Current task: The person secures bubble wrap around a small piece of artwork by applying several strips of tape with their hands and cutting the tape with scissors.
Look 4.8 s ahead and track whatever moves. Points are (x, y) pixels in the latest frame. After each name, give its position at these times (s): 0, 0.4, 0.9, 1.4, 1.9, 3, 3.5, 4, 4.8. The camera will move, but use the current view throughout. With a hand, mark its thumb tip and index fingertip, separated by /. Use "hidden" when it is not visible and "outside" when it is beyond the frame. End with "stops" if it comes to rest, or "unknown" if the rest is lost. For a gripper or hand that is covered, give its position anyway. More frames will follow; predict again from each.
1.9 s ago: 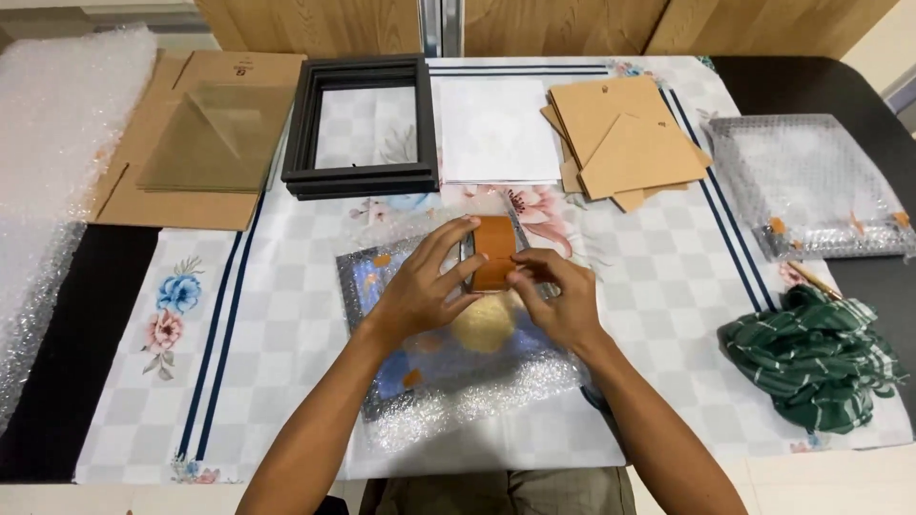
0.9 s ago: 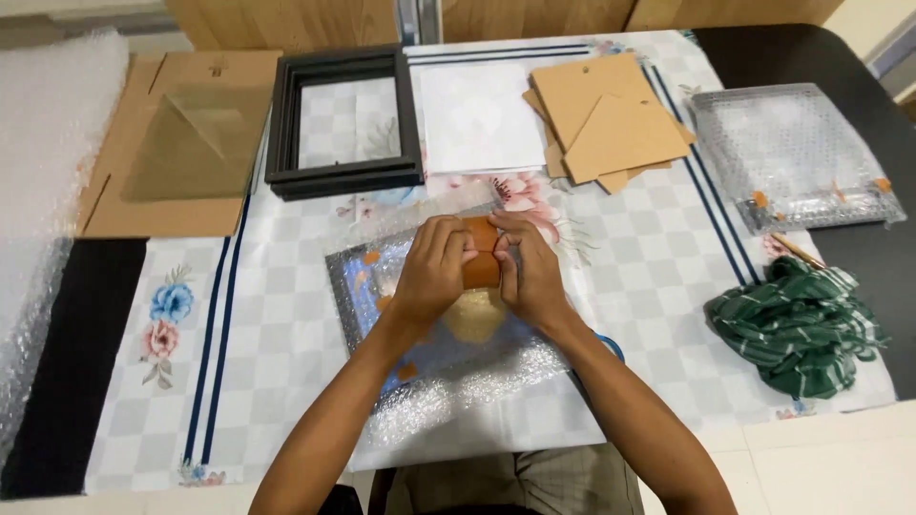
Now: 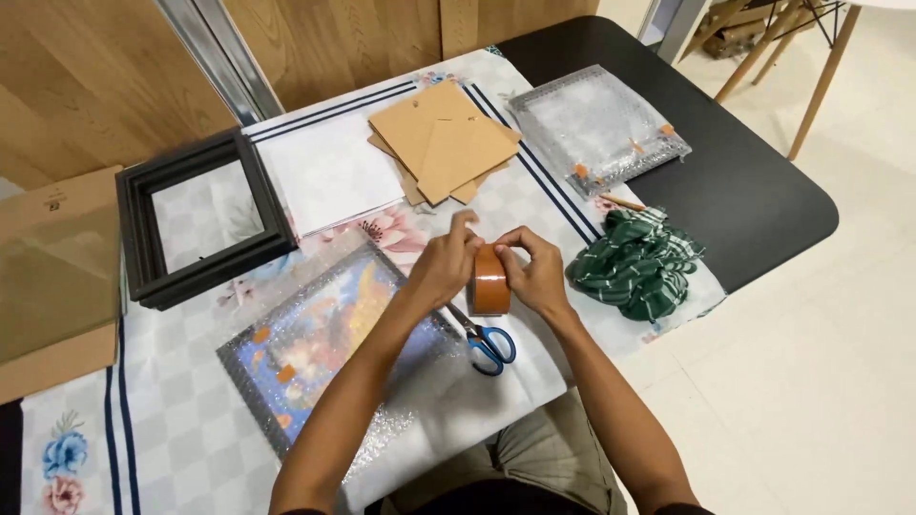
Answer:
brown packing tape roll: (488, 280) (489, 281) (496, 281) (491, 298) (491, 298) (489, 299) (487, 302) (487, 300) (458, 261)
blue-handled scissors: (482, 340) (482, 340) (540, 347) (570, 282) (548, 278) (548, 277) (527, 278) (533, 277) (462, 286)
left hand: (479, 236)/(478, 228) (485, 253)/(484, 250) (487, 247)/(489, 249) (488, 255)/(487, 264) (484, 285)/(489, 264) (484, 290)/(489, 265) (481, 289)/(490, 266) (480, 294)/(488, 264) (356, 277)/(350, 261)
right hand: (499, 248)/(495, 245) (501, 321)/(508, 339) (569, 362)/(560, 346) (590, 302)/(578, 278) (563, 291)/(553, 282) (565, 288)/(554, 278) (549, 288)/(535, 283) (555, 290)/(545, 282) (476, 302)/(473, 277)

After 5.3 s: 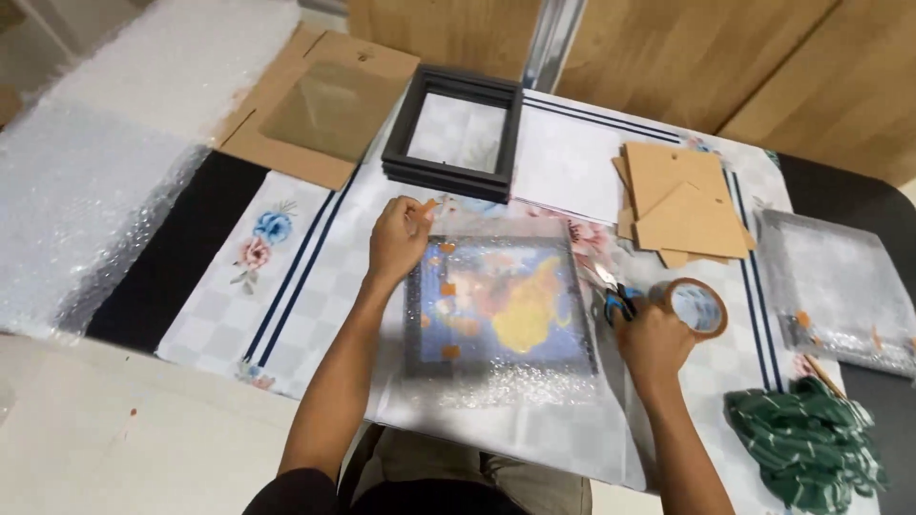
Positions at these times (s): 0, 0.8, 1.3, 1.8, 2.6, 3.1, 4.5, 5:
blue-handled scissors: (613, 295) (646, 290) stops
bubble-wrapped framed colorful artwork: (497, 306) (500, 307) (503, 292) (504, 267) (503, 266) (508, 304) stops
small strip of brown tape: (426, 209) (403, 219) (389, 225) (377, 196) (387, 157) (403, 182) (527, 252) (516, 257)
left hand: (430, 219)/(421, 214) (451, 283)/(405, 216) (421, 263)/(380, 227) (420, 232)/(374, 199) (417, 208)/(379, 158) (417, 256)/(399, 187) (519, 273)/(525, 252) (507, 274)/(513, 255)
right hand: (613, 311)/(632, 311) (576, 290)/(585, 291) (582, 292)/(589, 295) (596, 280)/(597, 272) (606, 305)/(611, 315) (582, 349)/(588, 358) (620, 294)/(625, 287) (557, 303)/(563, 287)

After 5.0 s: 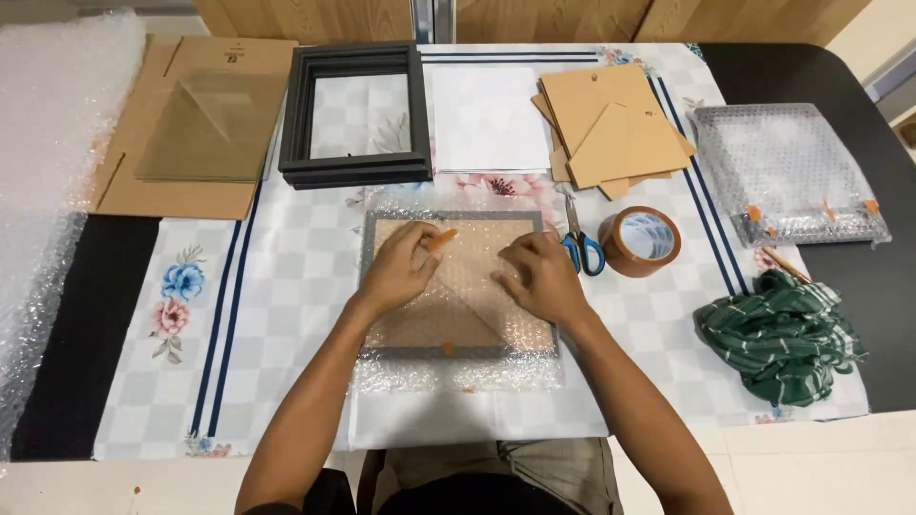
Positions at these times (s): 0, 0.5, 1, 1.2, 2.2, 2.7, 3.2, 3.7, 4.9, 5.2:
blue-handled scissors: (578, 243) (578, 243) (578, 243) (578, 243) (578, 243) (578, 243) (578, 243) (578, 243) (590, 229) (614, 227)
small strip of brown tape: (444, 239) (432, 222) hidden hidden (437, 214) (606, 237) (629, 248) (624, 248) (632, 253) (645, 259)
left hand: (440, 259)/(441, 238) (441, 263)/(429, 229) (443, 263)/(429, 226) (442, 255)/(426, 215) (444, 234)/(436, 210) (597, 241)/(599, 244) (620, 247)/(617, 251) (622, 237)/(613, 249) (585, 245)/(582, 211) (594, 269)/(594, 238)
right hand: (499, 274)/(501, 256) (469, 305)/(471, 249) (466, 306)/(471, 249) (461, 264)/(470, 218) (512, 217)/(518, 176) (633, 264)/(640, 247) (640, 265)/(642, 244) (642, 265)/(639, 254) (646, 259)/(654, 242) (633, 259)/(650, 230)

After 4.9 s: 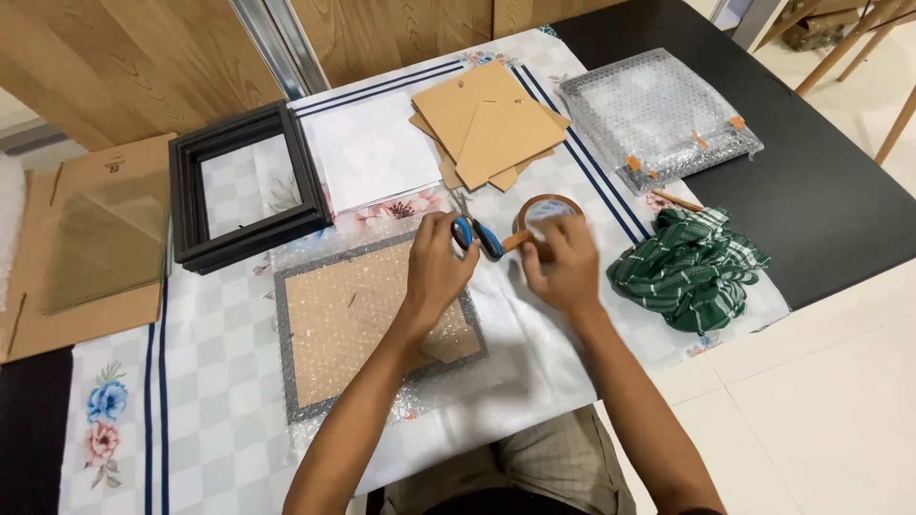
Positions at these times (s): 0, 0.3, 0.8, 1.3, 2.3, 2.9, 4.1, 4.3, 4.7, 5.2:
blue-handled scissors: (472, 230) (472, 226) (487, 271) (563, 295) (546, 276) (546, 275) (548, 278) (540, 278) (542, 281) (557, 292)
small strip of brown tape: (515, 240) (518, 245) (518, 245) (520, 237) (516, 238) (513, 238) (514, 238) (507, 240) (479, 257) (460, 307)
left hand: (475, 246)/(459, 217) (473, 270)/(457, 242) (511, 317)/(499, 292) (512, 240)/(509, 241) (506, 244)/(501, 232) (504, 244)/(496, 229) (502, 246)/(497, 229) (500, 243)/(492, 227) (468, 261)/(465, 232) (457, 307)/(468, 272)
right hand: (529, 242)/(530, 224) (507, 248)/(510, 217) (502, 294)/(492, 273) (561, 299)/(563, 322) (543, 284)/(544, 294) (541, 283)/(543, 293) (543, 283)/(543, 291) (548, 291)/(546, 295) (557, 299)/(554, 289) (473, 297)/(470, 303)

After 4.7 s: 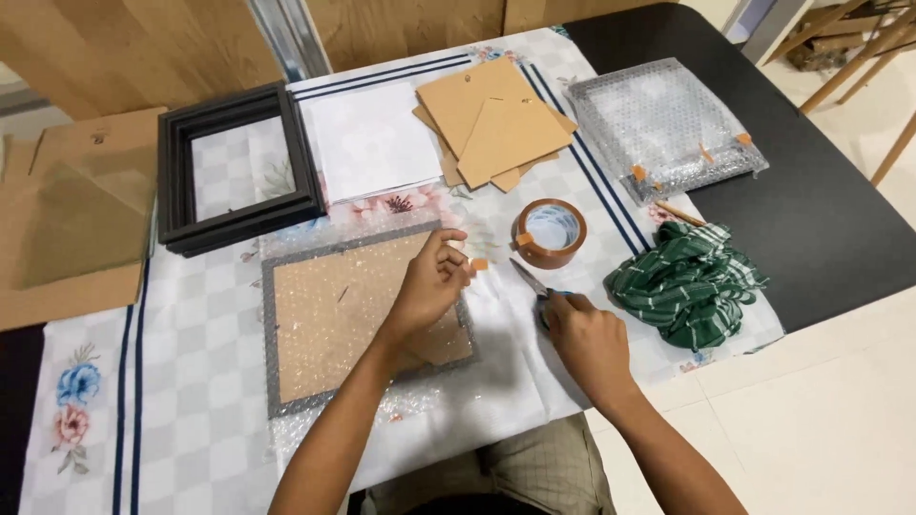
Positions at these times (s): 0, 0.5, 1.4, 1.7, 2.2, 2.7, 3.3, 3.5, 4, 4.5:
blue-handled scissors: (540, 292) (555, 303) stops
small strip of brown tape: (478, 265) (456, 318) (410, 346) (409, 349) (416, 340) (418, 331) (424, 305) (423, 307) (419, 315) (439, 345)
left hand: (466, 268)/(465, 238) (453, 316)/(466, 280) (373, 416)/(361, 400) (370, 407)/(363, 397) (419, 342)/(417, 327) (419, 345)/(417, 327) (427, 346)/(410, 316) (420, 325)/(406, 308) (400, 323)/(399, 325) (424, 353)/(430, 350)
right hand: (555, 312)/(552, 302) (471, 309)/(467, 315) (425, 373)/(424, 376) (431, 351)/(428, 342) (429, 339)/(436, 341) (425, 334)/(442, 329) (435, 296)/(431, 295) (433, 298)/(431, 296) (447, 295)/(437, 306) (453, 341)/(443, 339)

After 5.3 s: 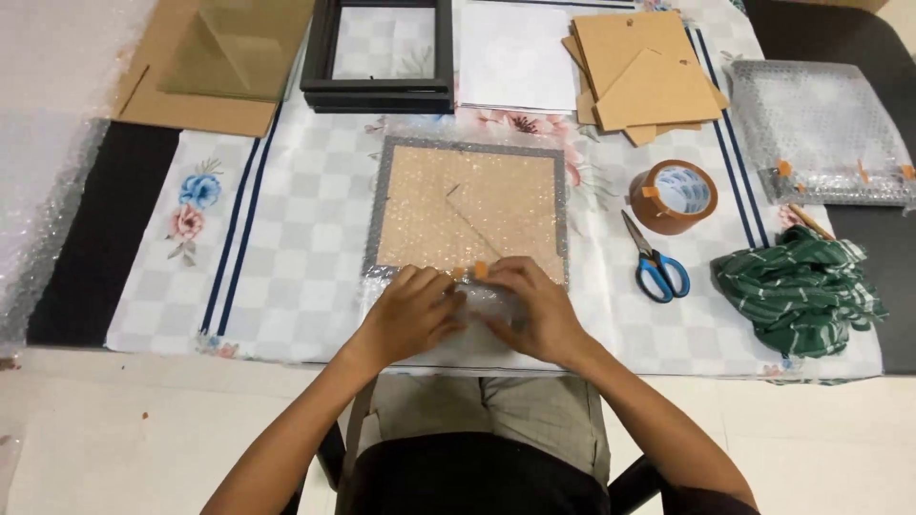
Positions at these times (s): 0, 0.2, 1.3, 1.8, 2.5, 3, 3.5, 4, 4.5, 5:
small strip of brown tape: (481, 269) (476, 278) (486, 234) (477, 258) (474, 268) (486, 217) (489, 225) (488, 221) (477, 262) (474, 263)
left hand: (465, 320)/(459, 299) (457, 304)/(451, 304) (460, 278)/(451, 279) (453, 322)/(456, 280) (461, 296)/(460, 278) (469, 283)/(460, 274) (472, 280)/(466, 276) (467, 274)/(463, 271) (467, 273)/(467, 262) (470, 272)/(466, 263)
right hand: (487, 318)/(483, 280) (482, 326)/(481, 292) (483, 284)/(487, 242) (478, 299)/(479, 268) (483, 290)/(480, 287) (486, 282)/(485, 230) (492, 284)/(487, 237) (497, 258)/(490, 226) (486, 264)/(483, 255) (480, 266)/(471, 247)

